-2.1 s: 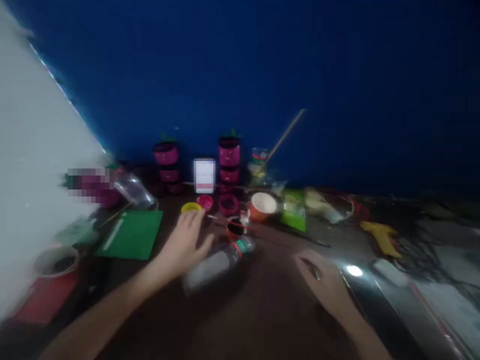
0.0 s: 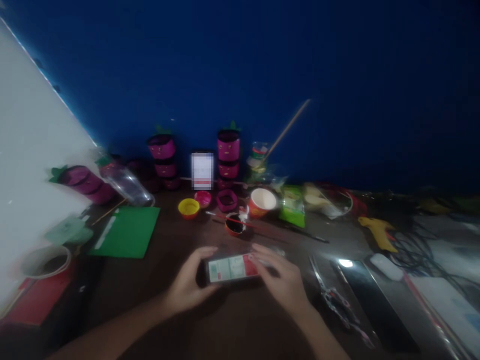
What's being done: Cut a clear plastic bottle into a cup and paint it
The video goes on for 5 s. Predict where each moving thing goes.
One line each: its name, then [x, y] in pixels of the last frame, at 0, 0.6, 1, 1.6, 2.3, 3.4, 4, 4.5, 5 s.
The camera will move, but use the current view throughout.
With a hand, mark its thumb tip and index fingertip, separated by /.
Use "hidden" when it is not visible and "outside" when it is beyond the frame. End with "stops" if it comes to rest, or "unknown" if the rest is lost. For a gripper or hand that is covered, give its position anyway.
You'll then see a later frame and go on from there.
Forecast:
clear plastic bottle: [243, 266] [238, 272] [254, 269] [254, 264] [245, 268] [241, 268] stops
white and red bottle label: [233, 267] [225, 277] [215, 272] [215, 265] [221, 267] [224, 267] [223, 265] [224, 264] [228, 264]
left hand: [216, 283]/[213, 253] [218, 290]/[217, 260] [219, 288]/[217, 253] [220, 283]/[217, 251] [219, 284]/[217, 253] [218, 282]/[215, 254] [218, 282]/[215, 252] [218, 282]/[215, 252] [217, 282]/[217, 240]
right hand: [256, 260]/[251, 256] [240, 270]/[233, 271] [215, 263]/[212, 267] [215, 254]/[211, 263] [213, 253]/[213, 260] [209, 252]/[211, 257] [208, 251]/[211, 255] [213, 250]/[212, 254] [215, 248]/[213, 256]

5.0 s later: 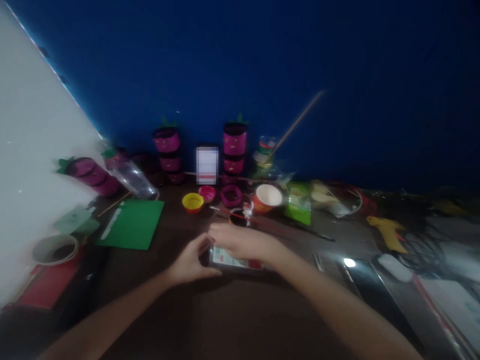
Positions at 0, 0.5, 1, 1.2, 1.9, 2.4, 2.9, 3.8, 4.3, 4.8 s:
clear plastic bottle: [244, 262] [243, 262] [244, 262] [243, 263] [243, 260] [243, 262] [236, 258] [198, 291] [199, 263] [199, 259]
white and red bottle label: [233, 259] [230, 258] [232, 259] [231, 260] [232, 257] [230, 258] [227, 256] [216, 257] [221, 259] [221, 258]
left hand: [221, 276]/[222, 234] [221, 276]/[222, 238] [220, 275]/[220, 239] [220, 275]/[220, 238] [218, 272]/[217, 232] [217, 272]/[219, 235] [215, 277]/[217, 240] [220, 278]/[215, 232] [216, 280]/[228, 248] [216, 277]/[229, 247]
right hand: [219, 242]/[217, 250] [218, 242]/[216, 249] [213, 242]/[213, 246] [213, 242]/[211, 245] [211, 244]/[211, 249] [213, 245]/[213, 251] [226, 275]/[222, 231] [234, 248]/[223, 237] [243, 269]/[237, 268] [238, 276]/[240, 276]

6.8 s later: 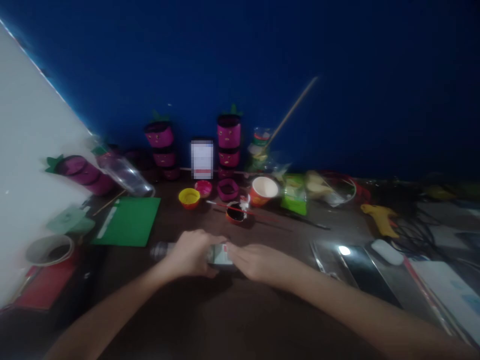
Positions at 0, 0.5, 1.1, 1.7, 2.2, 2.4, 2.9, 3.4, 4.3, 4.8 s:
clear plastic bottle: [197, 254] [199, 254] [199, 254] [199, 253] [206, 259] [206, 259] [206, 258] [206, 260] [200, 254] [206, 251]
white and red bottle label: [221, 254] [223, 254] [223, 254] [222, 254] [230, 263] [229, 261] [227, 262] [229, 265] [230, 243] [233, 237]
left hand: [214, 272]/[227, 242] [216, 272]/[227, 241] [217, 272]/[226, 240] [216, 272]/[226, 242] [222, 280]/[229, 255] [222, 279]/[231, 252] [220, 277]/[231, 250] [222, 277]/[229, 252] [223, 254]/[225, 224] [231, 250]/[228, 223]
right hand: [241, 258]/[228, 254] [239, 260]/[226, 258] [237, 259]/[232, 258] [236, 258]/[230, 257] [235, 254]/[235, 251] [243, 277]/[241, 269] [241, 264]/[229, 258] [237, 253]/[233, 255] [240, 243]/[240, 250] [240, 238]/[243, 244]

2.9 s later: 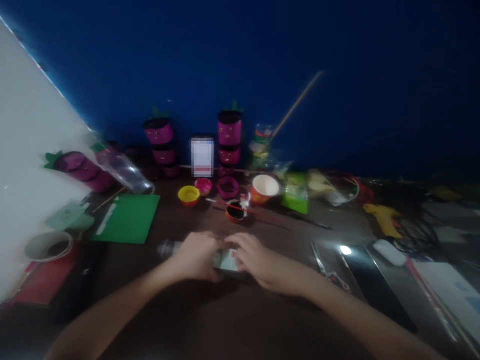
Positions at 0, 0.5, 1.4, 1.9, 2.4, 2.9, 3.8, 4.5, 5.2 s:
clear plastic bottle: [205, 256] [206, 258] [199, 251] [205, 249] [206, 252] [210, 251] [214, 252] [233, 239] [245, 248]
white and red bottle label: [227, 260] [228, 263] [229, 241] [232, 235] [235, 234] [244, 234] [248, 235] [240, 238] [234, 242]
left hand: [219, 275]/[230, 248] [221, 275]/[228, 250] [223, 252]/[225, 222] [230, 249]/[228, 221] [231, 248]/[225, 221] [234, 250]/[235, 224] [243, 251]/[242, 225] [214, 263]/[213, 234] [220, 260]/[214, 246]
right hand: [241, 262]/[228, 256] [236, 251]/[232, 253] [239, 241]/[240, 249] [239, 236]/[242, 242] [243, 233]/[244, 241] [249, 236]/[247, 244] [253, 236]/[253, 246] [261, 231]/[262, 242] [235, 243]/[231, 252]

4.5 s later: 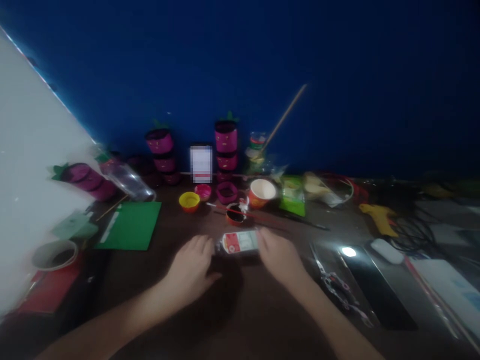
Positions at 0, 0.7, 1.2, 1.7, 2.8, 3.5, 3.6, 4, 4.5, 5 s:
clear plastic bottle: [234, 243] [245, 251] [248, 251] hidden [218, 244] stops
white and red bottle label: [240, 242] [235, 245] [225, 252] [199, 279] [221, 236] [222, 226] [222, 225] [223, 234] [227, 238] [313, 220]
left hand: [216, 267]/[214, 239] [222, 265]/[215, 251] [215, 264]/[215, 261] unknown
right hand: [260, 234]/[262, 245] [235, 246]/[232, 256] [214, 263]/[211, 277] [170, 313]/[173, 324] [229, 228]/[234, 244] [226, 238]/[223, 226] [226, 239]/[222, 227] [231, 236]/[226, 233] [235, 237]/[233, 238] [319, 221]/[314, 221]

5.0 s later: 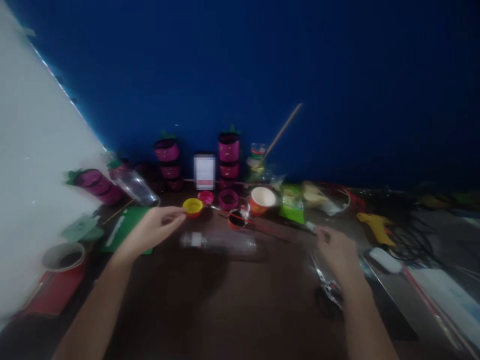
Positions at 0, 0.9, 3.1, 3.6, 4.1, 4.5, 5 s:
clear plastic bottle: [221, 243] [219, 246] [228, 253] [228, 253] [228, 253] [227, 256] [244, 253]
black and yellow utility knife: [92, 285] hidden [95, 294] [154, 284] [244, 268] [273, 238] [276, 234]
left hand: [185, 219]/[188, 213] [195, 250]/[200, 211] [107, 280]/[103, 266] unknown
right hand: [316, 228]/[312, 228] [222, 272]/[229, 228] [313, 263]/[316, 271] [299, 263]/[301, 273] [252, 306]/[238, 292] [276, 266]/[265, 262] [278, 253]/[273, 261]

